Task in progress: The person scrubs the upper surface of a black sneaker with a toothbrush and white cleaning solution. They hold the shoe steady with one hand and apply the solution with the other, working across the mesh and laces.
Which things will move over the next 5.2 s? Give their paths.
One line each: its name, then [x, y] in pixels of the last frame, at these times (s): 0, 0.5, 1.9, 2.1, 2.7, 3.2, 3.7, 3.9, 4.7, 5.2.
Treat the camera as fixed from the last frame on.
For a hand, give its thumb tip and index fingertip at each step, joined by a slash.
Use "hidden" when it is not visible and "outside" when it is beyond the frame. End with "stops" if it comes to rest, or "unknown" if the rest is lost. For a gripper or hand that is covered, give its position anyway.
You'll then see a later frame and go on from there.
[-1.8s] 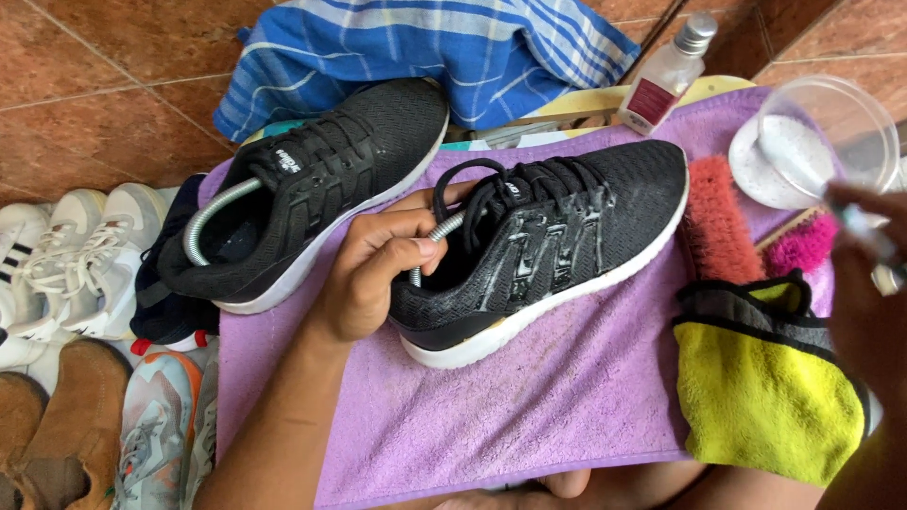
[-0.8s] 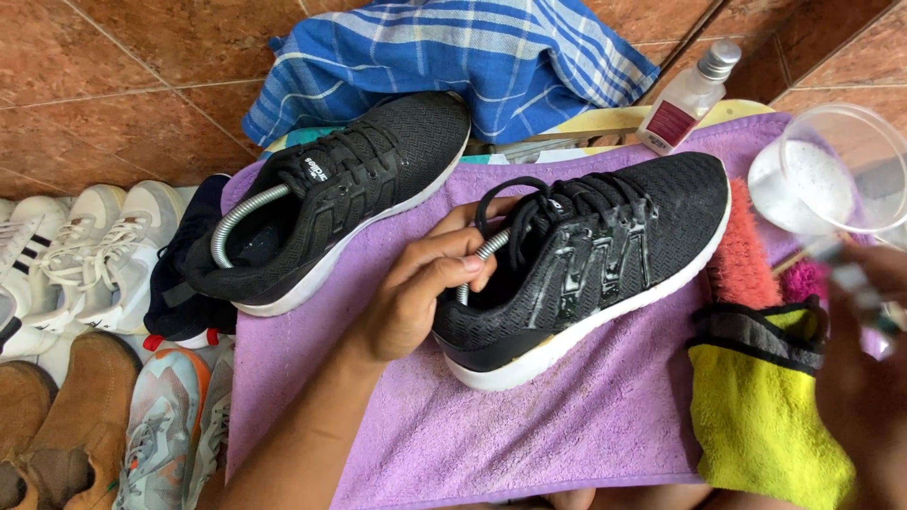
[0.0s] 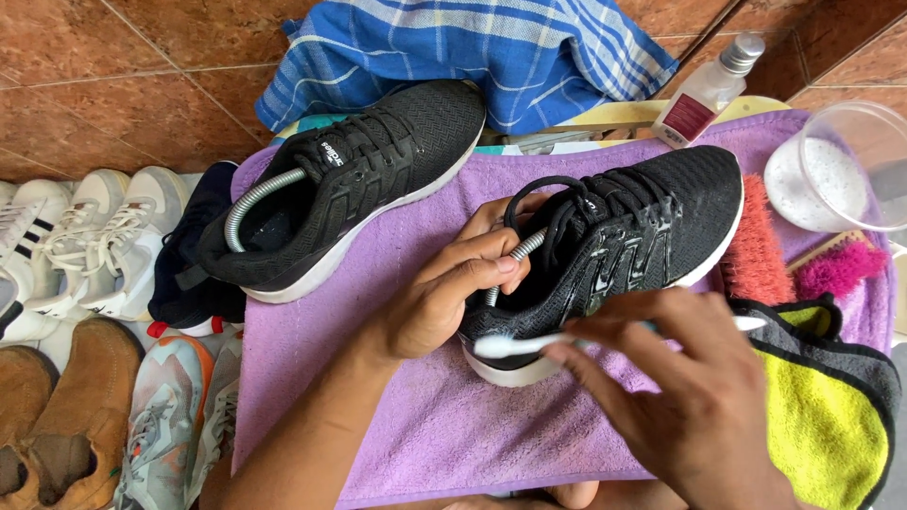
white and teal toothbrush: [609, 336] [603, 340] [628, 343] [679, 297] [684, 277] [639, 293] [670, 276] [654, 294] [616, 318] [626, 319]
left hand: [507, 261]/[514, 284] [507, 260]/[501, 297] [511, 265]/[516, 300] [512, 265]/[503, 304] [514, 266]/[530, 278] [515, 265]/[539, 274] [516, 268]/[557, 240] [515, 267]/[523, 298] stops
right hand: [550, 343]/[571, 332] [533, 348]/[553, 334] [586, 354]/[601, 339] [629, 310]/[647, 297] [635, 308]/[648, 282] [611, 328]/[612, 302] [594, 327]/[626, 291] [571, 342]/[612, 313] [506, 350]/[573, 327] [524, 348]/[581, 328]

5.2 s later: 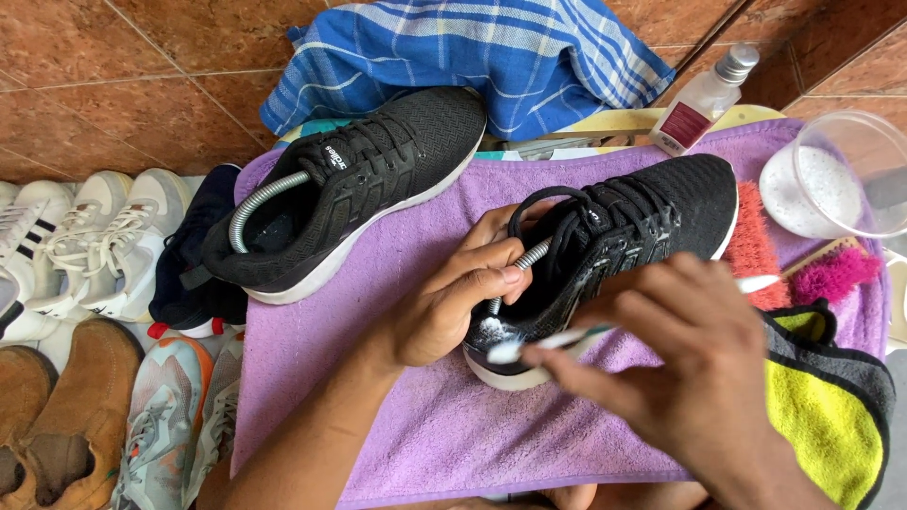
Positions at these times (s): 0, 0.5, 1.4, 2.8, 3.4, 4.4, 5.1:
white and teal toothbrush: [624, 322] [672, 301] [673, 307] [591, 361] [647, 353] [662, 323] [686, 276]
left hand: [518, 270]/[519, 304] [516, 269]/[542, 273] [515, 272]/[531, 297] [513, 271]/[520, 302] [514, 272]/[527, 287] [517, 273]/[516, 308] [515, 272]/[551, 239]
right hand: [523, 349]/[579, 330] [577, 328]/[623, 313] [578, 333]/[620, 320] [524, 367]/[566, 355] [561, 354]/[608, 346] [584, 332]/[624, 321] [607, 284]/[648, 275]

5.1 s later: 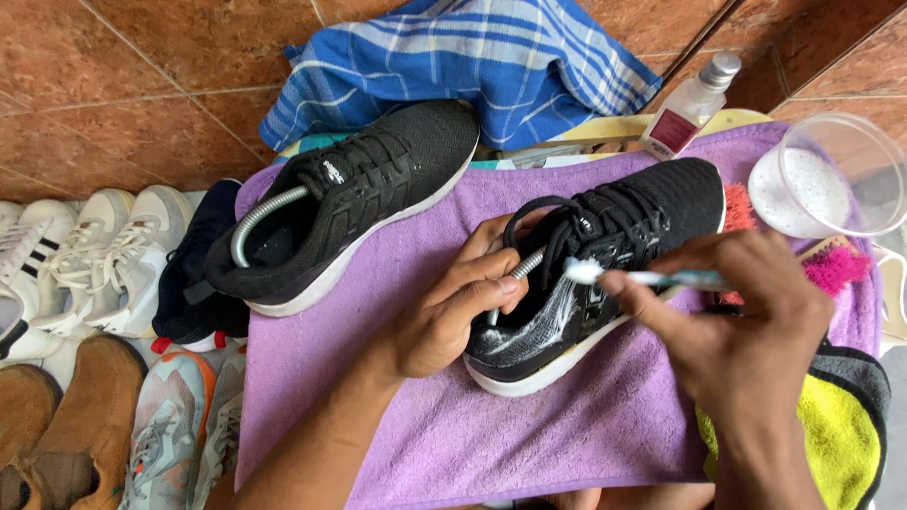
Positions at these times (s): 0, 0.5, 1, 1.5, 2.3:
white and teal toothbrush: [677, 279] [678, 279] [668, 289] [699, 277] [655, 296]
left hand: [511, 280]/[546, 246] [513, 280]/[554, 236] [513, 281]/[520, 287] [506, 276]/[547, 253] [515, 277]/[521, 310]
right hand: [601, 289]/[641, 279] [607, 281]/[651, 275] [592, 298]/[635, 284] [625, 269]/[660, 271] [608, 299]/[652, 288]

